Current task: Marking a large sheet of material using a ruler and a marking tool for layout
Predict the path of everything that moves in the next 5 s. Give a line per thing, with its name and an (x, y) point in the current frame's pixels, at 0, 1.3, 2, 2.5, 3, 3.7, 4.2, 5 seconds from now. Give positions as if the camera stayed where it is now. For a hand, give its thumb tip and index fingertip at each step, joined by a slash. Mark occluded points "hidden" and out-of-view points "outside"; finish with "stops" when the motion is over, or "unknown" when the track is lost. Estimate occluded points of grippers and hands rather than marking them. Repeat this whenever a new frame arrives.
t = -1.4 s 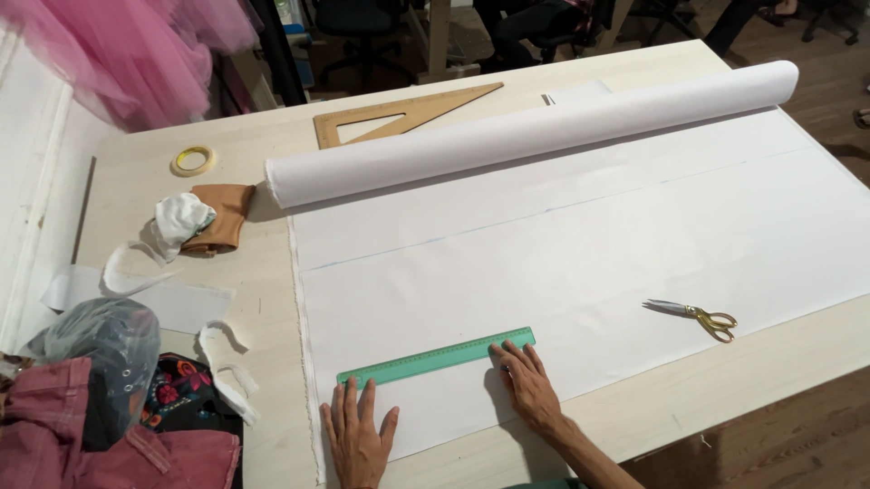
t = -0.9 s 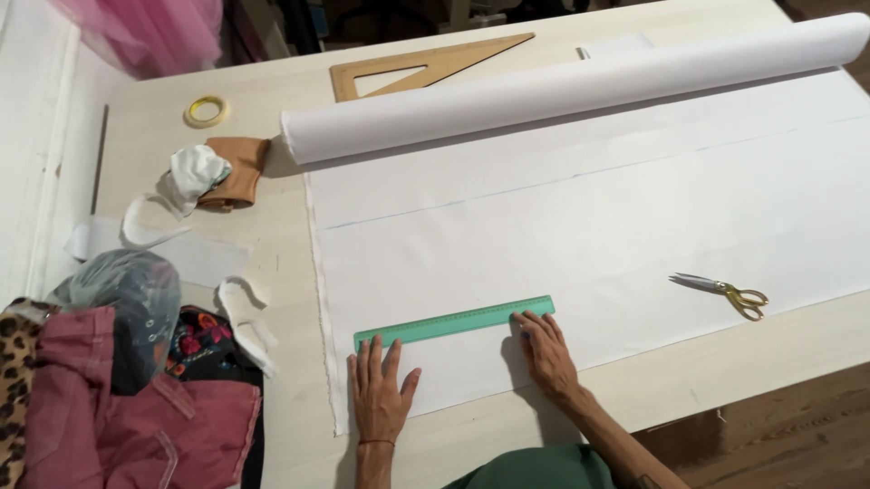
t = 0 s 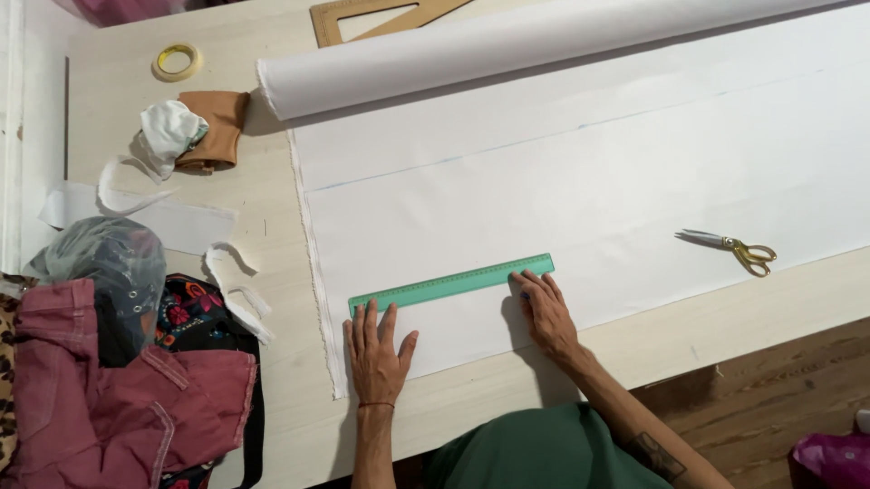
green plastic ruler: (451, 285) (414, 224) (412, 225) (413, 225) (414, 226) (412, 224) stops
small blue marking chalk: (525, 295) (483, 236) (482, 235) (484, 235) hidden hidden hidden (420, 204)
left hand: (415, 331)/(393, 305) (402, 264)/(374, 243) (399, 260)/(372, 242) (404, 265)/(374, 243) (405, 266)/(374, 243) (393, 264)/(369, 235) (401, 266)/(379, 238) (402, 260)/(372, 238)
right hand: (524, 297)/(515, 284) (478, 238)/(477, 230) (479, 237)/(478, 233) (480, 236)/(479, 232) (479, 236)/(478, 230) (485, 229)/(471, 218) (486, 237)/(474, 226) (419, 203)/(422, 200)

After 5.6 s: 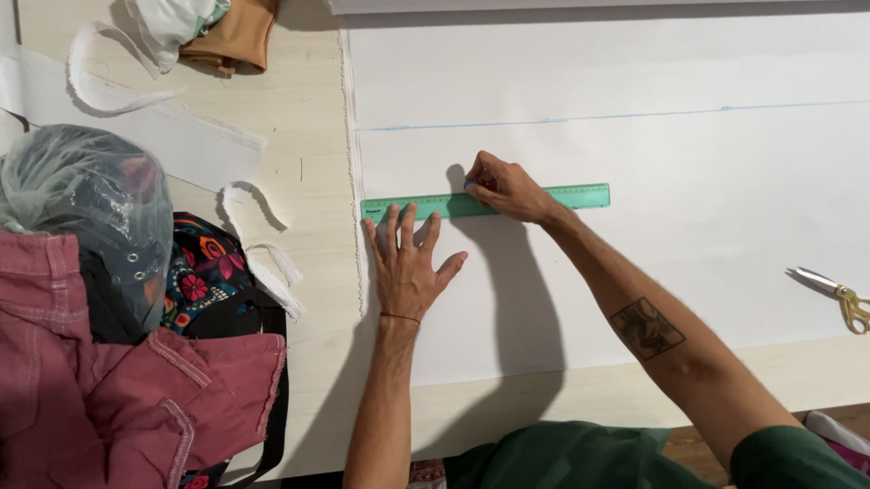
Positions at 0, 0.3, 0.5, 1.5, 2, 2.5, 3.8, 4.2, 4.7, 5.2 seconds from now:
green plastic ruler: (485, 204) (484, 203) (483, 203) (480, 204) (483, 207) (482, 207) (479, 207) (487, 204) (549, 227) (684, 197)
small blue marking chalk: (469, 185) (468, 184) (467, 183) (468, 180) (561, 148) (563, 182) (560, 185) (581, 162) (728, 312) (812, 328)
left hand: (467, 252)/(437, 216) (467, 250)/(436, 215) (467, 251)/(437, 215) (465, 253)/(436, 216) (466, 255)/(436, 220) (467, 256)/(439, 220) (468, 253)/(437, 219) (469, 254)/(437, 217) (521, 298)/(494, 251) (647, 261)/(622, 208)
right hand: (469, 191)/(471, 181) (468, 190)/(468, 182) (471, 189)/(471, 182) (470, 187)/(472, 177) (563, 146)/(568, 140) (564, 188)/(566, 177) (563, 191)/(563, 182) (581, 165)/(584, 154) (735, 313)/(738, 310) (819, 330)/(823, 326)

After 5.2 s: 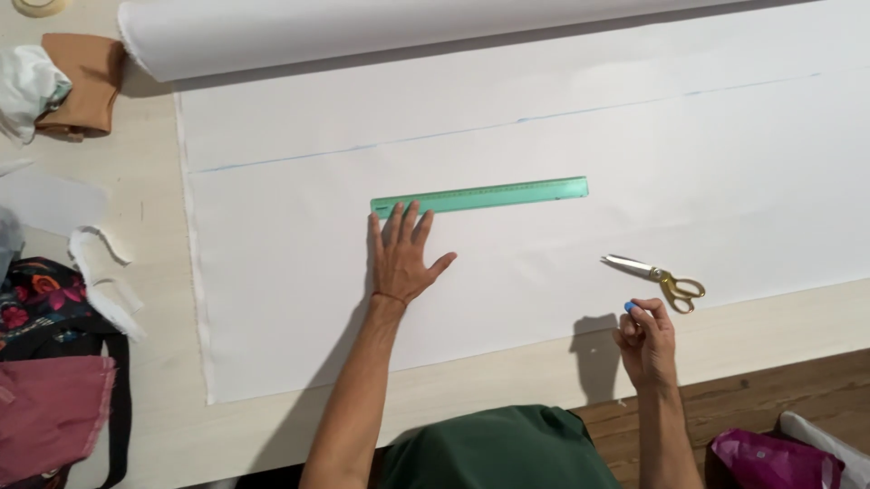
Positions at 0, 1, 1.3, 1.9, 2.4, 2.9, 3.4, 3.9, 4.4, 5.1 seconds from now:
small blue marking chalk: (629, 307) (582, 218) (478, 178) (462, 181) (463, 180) (463, 179) (461, 182) (541, 139) (547, 167) (544, 174)
right hand: (635, 309)/(638, 304) (585, 218)/(589, 211) (474, 184)/(477, 178) (463, 185)/(464, 180) (464, 186)/(466, 182) (464, 183)/(465, 178) (462, 188)/(464, 181) (548, 135)/(548, 131) (550, 169)/(550, 164) (546, 176)/(546, 171)

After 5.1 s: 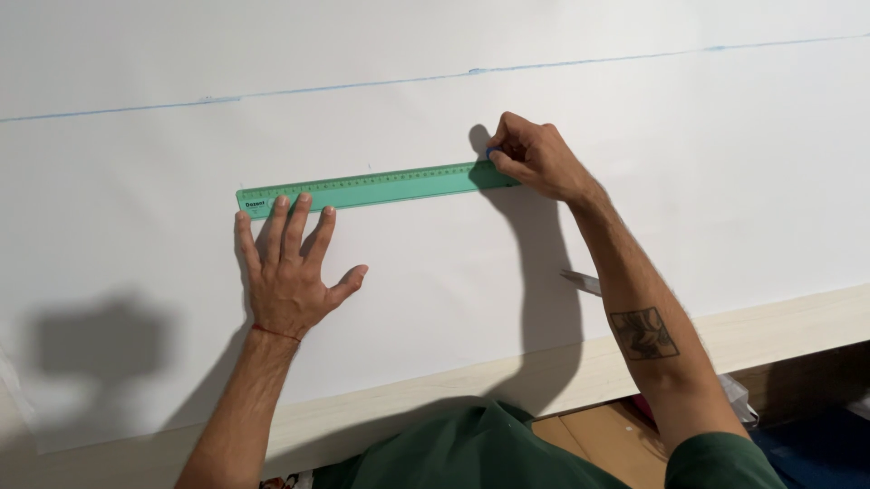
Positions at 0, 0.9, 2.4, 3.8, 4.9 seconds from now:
green plastic ruler: (382, 187) (384, 192) (425, 192) (620, 155) (615, 151)
small blue marking chalk: (491, 153) (493, 156) (456, 383) (724, 183) (593, 131)
gold-handled scissors: (587, 284) (587, 284) (461, 359) (440, 342) (440, 342)
left hand: (367, 266)/(333, 212) (367, 270)/(332, 214) (382, 274)/(354, 219) (578, 231)/(556, 177) (578, 225)/(558, 172)
right hand: (494, 157)/(495, 149) (493, 163)/(494, 150) (450, 392)/(450, 377) (716, 186)/(722, 179) (593, 138)/(597, 129)

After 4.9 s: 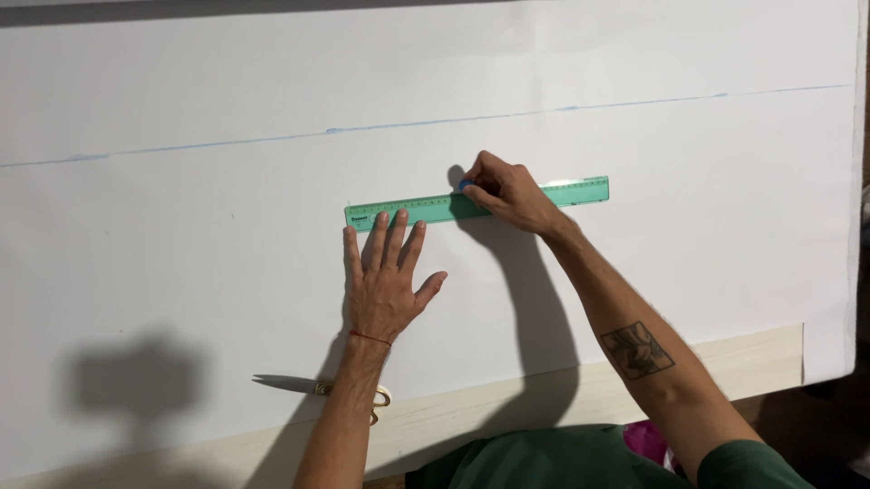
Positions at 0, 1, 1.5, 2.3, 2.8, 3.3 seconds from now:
small blue marking chalk: (465, 185) (460, 184) (463, 188) (545, 157) (564, 171) (566, 177)
right hand: (465, 191)/(470, 182) (463, 190)/(465, 182) (464, 193)/(466, 184) (548, 158)/(551, 149) (567, 174)/(568, 167) (568, 180)/(581, 180)

